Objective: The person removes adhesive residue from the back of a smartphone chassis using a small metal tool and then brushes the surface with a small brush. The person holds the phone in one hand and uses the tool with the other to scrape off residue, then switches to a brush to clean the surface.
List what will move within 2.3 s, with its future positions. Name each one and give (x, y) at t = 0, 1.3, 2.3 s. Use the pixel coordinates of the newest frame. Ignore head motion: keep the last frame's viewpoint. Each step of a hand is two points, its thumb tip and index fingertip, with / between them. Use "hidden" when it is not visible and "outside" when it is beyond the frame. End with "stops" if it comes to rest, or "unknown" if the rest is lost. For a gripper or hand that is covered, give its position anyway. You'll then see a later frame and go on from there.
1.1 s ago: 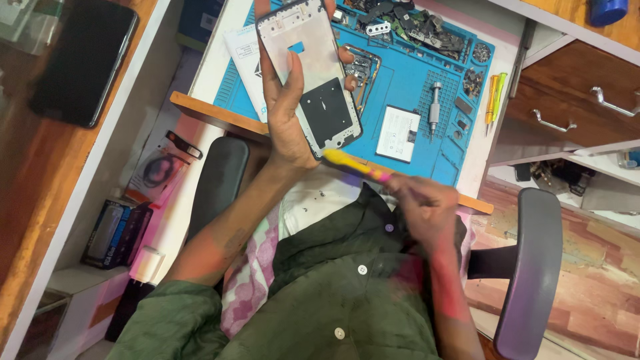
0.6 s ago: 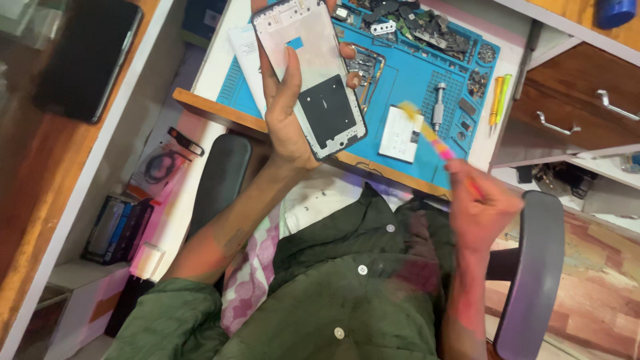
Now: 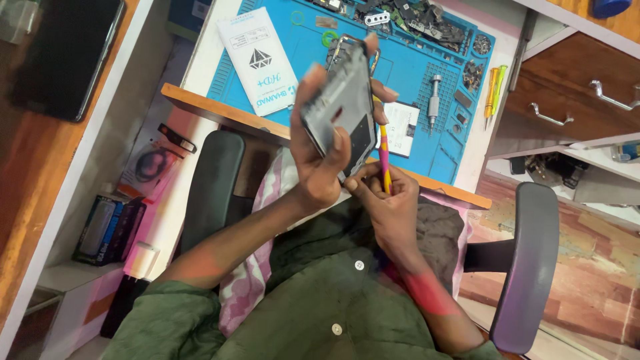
smartphone chassis: (342, 108) (339, 108) (303, 83)
yellow and pink toothbrush: (384, 148) (436, 135) (371, 183)
left hand: (340, 135)/(313, 70) (332, 103)/(302, 50) (272, 61)/(258, 16)
right hand: (348, 182)/(356, 177) (398, 165)/(401, 160) (386, 186)/(387, 193)

